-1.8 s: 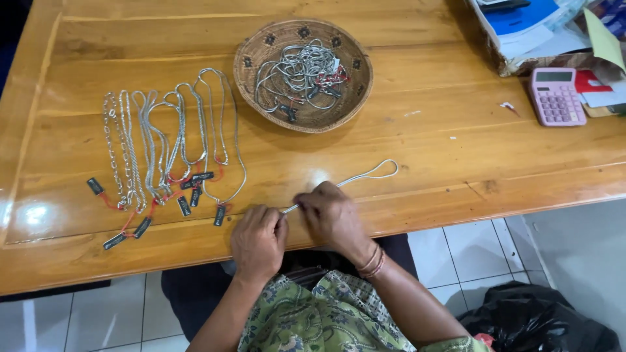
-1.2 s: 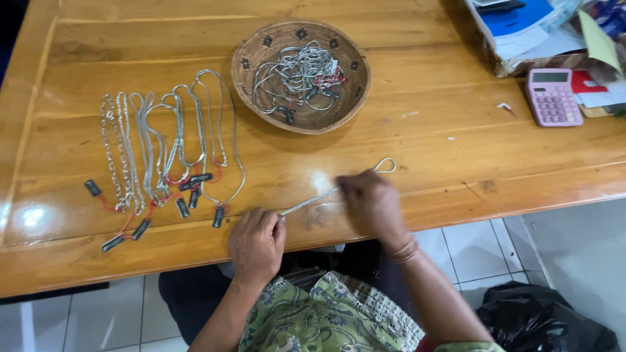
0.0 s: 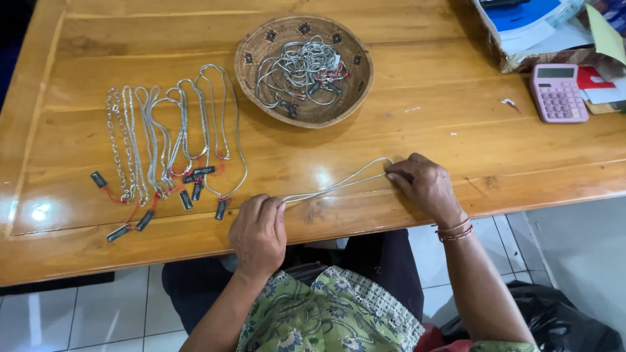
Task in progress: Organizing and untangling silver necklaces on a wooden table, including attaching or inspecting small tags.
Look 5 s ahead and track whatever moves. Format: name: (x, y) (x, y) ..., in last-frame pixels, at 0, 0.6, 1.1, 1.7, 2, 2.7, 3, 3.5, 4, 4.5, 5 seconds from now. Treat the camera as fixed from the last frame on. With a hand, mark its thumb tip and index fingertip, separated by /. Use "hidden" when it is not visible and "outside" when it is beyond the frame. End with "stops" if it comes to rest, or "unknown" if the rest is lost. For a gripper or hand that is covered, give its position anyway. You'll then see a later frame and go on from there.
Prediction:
small maroon polishing cloth: (391, 173) (399, 142) (385, 174) (333, 212) (327, 214) (324, 217) (314, 227) (324, 228) (325, 233) (322, 230) (320, 232)
left hand: (283, 204)/(281, 203) (293, 203)/(288, 205) (281, 223)/(273, 219) (321, 206)/(321, 210) (321, 208)/(323, 216) (310, 210)/(313, 217) (296, 202)/(295, 211) (314, 219)/(318, 218) (320, 226)/(321, 219) (314, 229)/(314, 228) (304, 225)/(313, 225)
right hand: (390, 176)/(389, 170) (399, 139)/(402, 139) (390, 180)/(380, 166) (327, 232)/(337, 186) (339, 209)/(330, 209) (342, 216)/(340, 212) (341, 242)/(339, 243) (329, 221)/(327, 216) (325, 230)/(321, 220) (331, 224)/(327, 221) (366, 213)/(357, 206)

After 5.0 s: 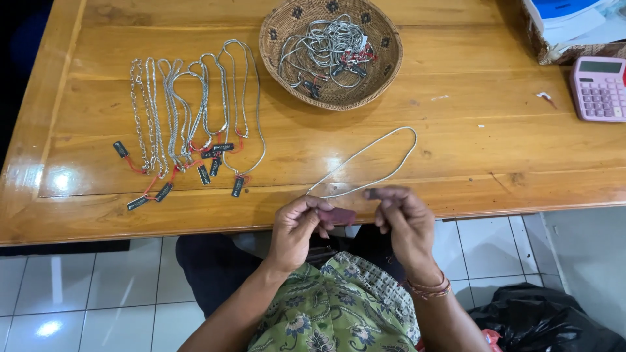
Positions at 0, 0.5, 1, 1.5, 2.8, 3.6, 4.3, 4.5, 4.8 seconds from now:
silver snake-chain necklace with tag: (365, 166) (365, 166) (358, 169) (363, 154) (358, 148) (350, 158) (378, 140) (359, 155) (380, 143)
small maroon polishing cloth: (336, 216) (350, 210) (394, 165) (423, 134) (326, 169) (370, 149) (348, 161) (385, 140) (349, 163)
left hand: (321, 207)/(330, 209) (333, 214)/(346, 209) (309, 198)/(307, 194) (309, 188)/(305, 190) (309, 187)/(302, 190) (307, 189)/(301, 187) (316, 186)/(312, 188) (314, 189)/(307, 194) (312, 187)/(306, 198)
right hand: (386, 200)/(377, 192) (351, 211)/(344, 204) (389, 167)/(394, 164) (422, 136)/(422, 133) (324, 171)/(322, 168) (370, 152)/(369, 148) (347, 163)/(342, 161) (386, 142)/(385, 139) (350, 167)/(344, 164)

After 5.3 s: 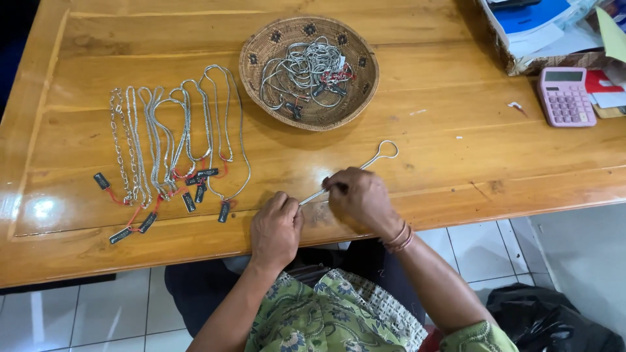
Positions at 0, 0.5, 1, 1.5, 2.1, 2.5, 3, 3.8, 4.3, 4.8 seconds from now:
silver snake-chain necklace with tag: (364, 165) (333, 185) (350, 174) (346, 178) (352, 172) (354, 168) (358, 166) (356, 181) (328, 214) (343, 221)
small maroon polishing cloth: (331, 184) (345, 178) (398, 144) (361, 195) (291, 200) (296, 205) (314, 199) (322, 212) (368, 174) (345, 206)
left hand: (299, 207)/(292, 219) (298, 209)/(292, 218) (298, 210)/(293, 211) (293, 201)/(290, 199) (288, 205)/(283, 191) (290, 209)/(286, 197) (306, 209)/(303, 206) (319, 215)/(315, 220) (291, 236)/(290, 238) (340, 211)/(334, 218)
right hand: (331, 190)/(326, 187) (345, 182)/(340, 176) (399, 144)/(396, 140) (366, 196)/(362, 189) (301, 202)/(289, 196) (298, 206)/(296, 203) (315, 199)/(313, 197) (325, 216)/(319, 211) (371, 174)/(364, 170) (349, 205)/(345, 202)

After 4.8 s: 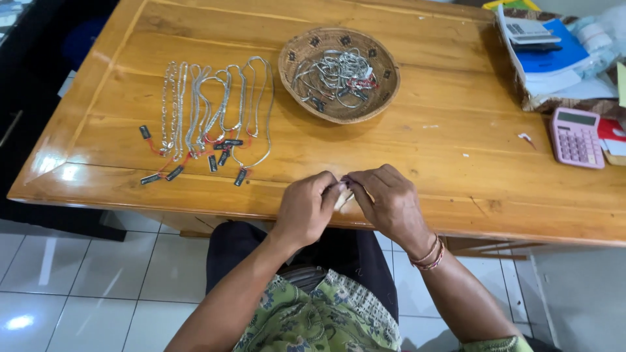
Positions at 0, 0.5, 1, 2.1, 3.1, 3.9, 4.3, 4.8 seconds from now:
silver snake-chain necklace with tag: (343, 196) (345, 190) (348, 202) (330, 204) (332, 196) (350, 208) (343, 208) (337, 214)
small maroon polishing cloth: (347, 181) (379, 161) (359, 176) (352, 189) (355, 202) (361, 204) (373, 197) (343, 202)
left hand: (342, 186)/(336, 193) (303, 195)/(297, 214) (354, 181)/(344, 203) (329, 213)/(324, 188) (327, 192)/(321, 222) (351, 203)/(357, 223) (334, 210)/(354, 213) (337, 217)/(350, 224)
right hand: (351, 181)/(347, 177) (383, 160)/(379, 159) (367, 171)/(364, 171) (358, 187)/(355, 185) (356, 198)/(351, 193) (361, 202)/(354, 194) (379, 195)/(372, 190) (348, 201)/(348, 198)

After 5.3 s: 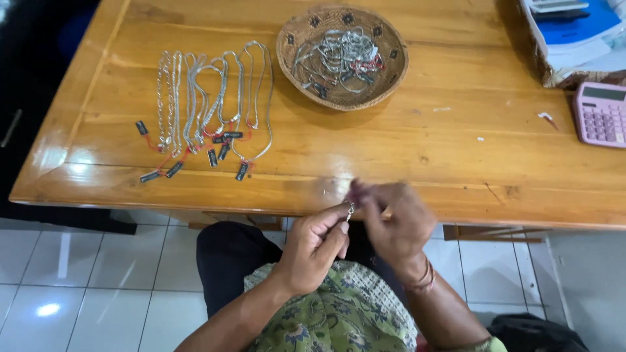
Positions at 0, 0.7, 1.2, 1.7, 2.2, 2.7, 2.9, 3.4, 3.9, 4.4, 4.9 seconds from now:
silver snake-chain necklace with tag: (349, 213) (347, 217) (348, 204) (341, 219) (343, 226) (327, 237) (327, 236) (329, 228) (327, 234) (328, 226) (326, 236)
small maroon polishing cloth: (357, 193) (350, 196) (339, 220) (359, 213) (364, 216) (333, 221) (333, 220) (341, 209) (338, 218) (343, 213) (335, 224)
left hand: (347, 224)/(362, 216) (349, 229)/(369, 212) (345, 236)/(361, 195) (340, 229)/(364, 222) (339, 237)/(356, 224) (334, 225)/(341, 240) (332, 228)/(349, 233) (326, 232)/(352, 211) (326, 243)/(342, 239) (326, 236)/(346, 207) (329, 241)/(348, 226)
right hand: (364, 188)/(361, 194) (360, 195)/(361, 189) (346, 222)/(344, 221) (364, 211)/(361, 211) (369, 212)/(367, 213) (344, 217)/(342, 216) (342, 218)/(338, 220) (353, 203)/(350, 201) (334, 208)/(339, 233) (352, 209)/(347, 205) (334, 221)/(334, 217)

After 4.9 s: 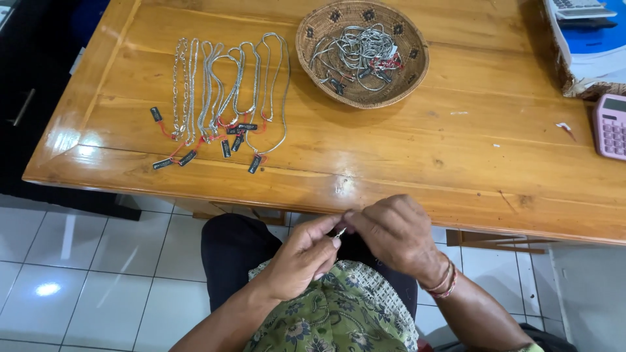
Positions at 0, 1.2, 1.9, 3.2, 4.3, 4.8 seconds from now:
silver snake-chain necklace with tag: (338, 234) (338, 245) (337, 248) (334, 241) (334, 263) hidden
small maroon polishing cloth: (348, 222) (341, 244) (341, 251) (342, 242) (341, 271) (338, 280)
left hand: (341, 238)/(360, 225) (333, 242)/(316, 258) (335, 245)/(318, 259) (333, 238)/(317, 254) (304, 259)/(313, 267) (315, 270)/(317, 274)
right hand: (347, 219)/(348, 215) (344, 242)/(341, 235) (336, 254)/(330, 240) (343, 241)/(341, 225) (339, 271)/(334, 271) (333, 275)/(332, 280)

